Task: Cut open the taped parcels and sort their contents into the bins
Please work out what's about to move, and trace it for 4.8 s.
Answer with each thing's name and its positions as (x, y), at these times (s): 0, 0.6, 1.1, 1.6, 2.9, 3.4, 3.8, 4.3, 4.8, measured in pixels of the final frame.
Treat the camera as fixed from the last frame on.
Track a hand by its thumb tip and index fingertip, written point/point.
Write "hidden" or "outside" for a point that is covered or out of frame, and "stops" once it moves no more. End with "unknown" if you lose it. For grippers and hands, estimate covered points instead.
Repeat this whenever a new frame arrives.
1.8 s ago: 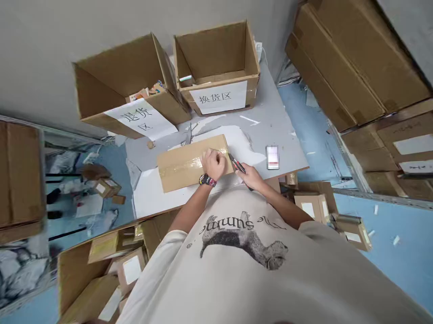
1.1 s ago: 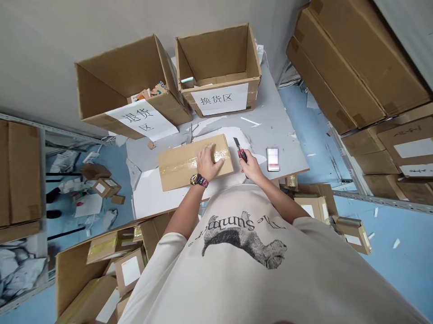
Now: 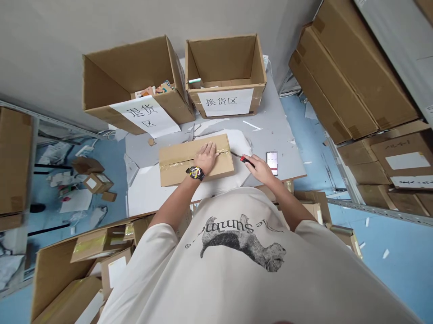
small taped cardboard parcel: (196, 161) (196, 160) (196, 161) (196, 162) (198, 164) (204, 162) stops
red and black utility knife: (246, 160) (240, 155) (242, 139) (251, 149) hidden (171, 174) (170, 176) stops
right hand: (246, 162)/(241, 154) (240, 159)/(237, 150) (241, 143)/(238, 136) (248, 148)/(247, 145) (184, 180)/(186, 165) (186, 181)/(193, 163) (185, 180)/(190, 163) (188, 178)/(192, 165) (187, 173)/(191, 164)

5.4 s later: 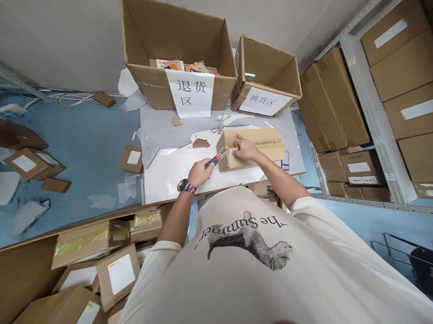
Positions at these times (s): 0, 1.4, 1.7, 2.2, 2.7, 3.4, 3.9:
red and black utility knife: (215, 160) (200, 166) (202, 162) (209, 162) (215, 160) (209, 152) (197, 162)
left hand: (214, 165)/(215, 167) (202, 169)/(201, 161) (204, 168)/(203, 159) (210, 167)/(209, 158) (215, 166)/(215, 157) (210, 159)/(207, 152) (199, 169)/(192, 164)
right hand: (232, 153)/(234, 149) (236, 153)/(228, 136) (236, 154)/(231, 134) (235, 150)/(232, 134) (234, 149)/(231, 136) (233, 150)/(233, 136) (266, 149)/(269, 138)

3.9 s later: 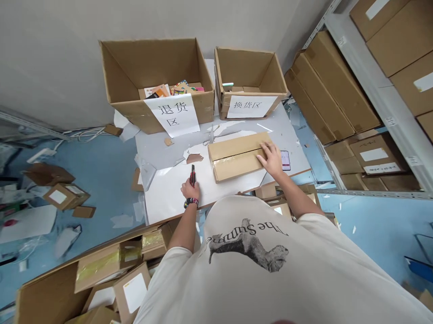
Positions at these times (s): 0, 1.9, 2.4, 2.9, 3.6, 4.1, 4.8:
small taped cardboard parcel: (242, 157) (224, 158) (220, 156) (230, 155) (240, 155) (242, 154) (245, 151)
left hand: (196, 182)/(190, 178) (195, 170)/(194, 173) (188, 173)/(188, 179) (202, 167)/(201, 168) (228, 162)/(224, 155) (227, 153)/(224, 143) (235, 154)/(234, 129)
right hand: (257, 155)/(260, 142) (256, 148)/(248, 155) (253, 149)/(246, 151) unknown

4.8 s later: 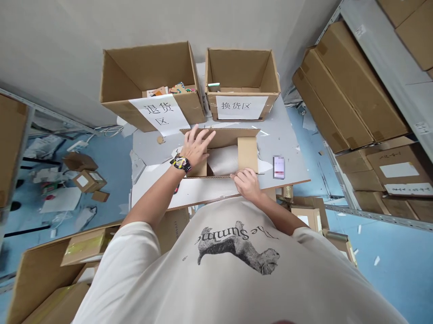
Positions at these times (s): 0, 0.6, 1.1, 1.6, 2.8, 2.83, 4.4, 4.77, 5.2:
white illustrated book: hidden hidden hidden hidden hidden hidden (223, 155) (225, 157) (229, 149)
white foam packing sheet: (223, 161) (223, 161) (223, 161) (223, 161) (223, 161) (223, 161) (204, 153) stops
left hand: (212, 157)/(212, 131) (215, 145)/(215, 123) (215, 139)/(209, 137) (215, 142)/(216, 139) (191, 156)/(191, 150) (191, 157)/(192, 150) (199, 159)/(202, 151) (206, 165)/(207, 167) (205, 164)/(207, 166)
right hand: (234, 177)/(229, 178) (232, 181)/(228, 184) (230, 191)/(224, 182) (232, 179)/(230, 165) (250, 150)/(249, 147) (250, 151)/(249, 147) (237, 151)/(235, 145) (234, 157)/(237, 154) unknown

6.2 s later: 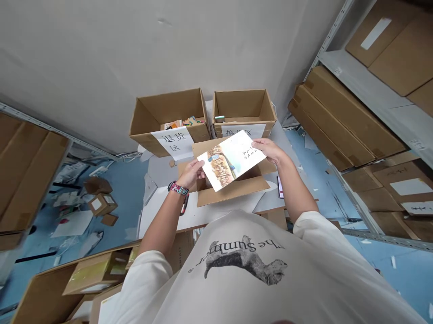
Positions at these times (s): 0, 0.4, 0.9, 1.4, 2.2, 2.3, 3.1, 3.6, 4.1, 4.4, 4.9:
white illustrated book: (231, 160) (224, 155) (223, 148) (219, 153) (223, 151) (222, 154) (214, 177) (189, 155) (177, 118) stops
left hand: (207, 161)/(205, 163) (207, 170)/(203, 165) (204, 170)/(202, 162) (188, 167)/(191, 165) (197, 171)/(197, 166) (195, 171)/(194, 166) (190, 181)/(188, 185) (171, 164)/(172, 162) (174, 121)/(174, 123) (178, 159)/(174, 158) (185, 181)/(187, 180)
right hand: (245, 143)/(247, 145) (248, 139)/(248, 144) (242, 138)/(244, 135) (251, 136)/(251, 137) (249, 147)/(251, 145) (252, 141)/(253, 139) (234, 156)/(235, 154) (233, 161)/(235, 158) (242, 162)/(244, 161) (263, 160)/(265, 160) (270, 167)/(276, 167)

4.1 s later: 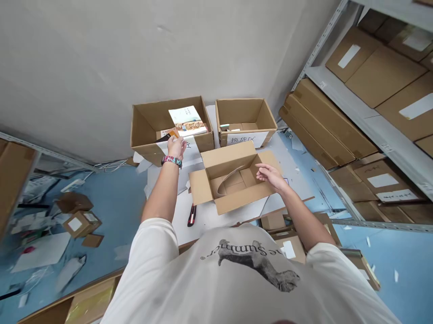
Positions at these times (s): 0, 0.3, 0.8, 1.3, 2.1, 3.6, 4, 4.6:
small taped cardboard parcel: (235, 176) (236, 177) (238, 179) (236, 179) (235, 173) (234, 182) (235, 183) (247, 191)
left hand: (185, 131)/(184, 132) (188, 168)/(183, 167) (200, 191)/(199, 190) (218, 189)/(212, 180) (219, 201)/(216, 187) (211, 184)/(202, 174) unknown
right hand: (256, 168)/(256, 167) (272, 165)/(273, 164) (276, 170)/(281, 170) (265, 183)/(264, 174) (268, 185)/(264, 183) (266, 170)/(262, 167) (261, 171)/(259, 172) (272, 182)/(270, 183)

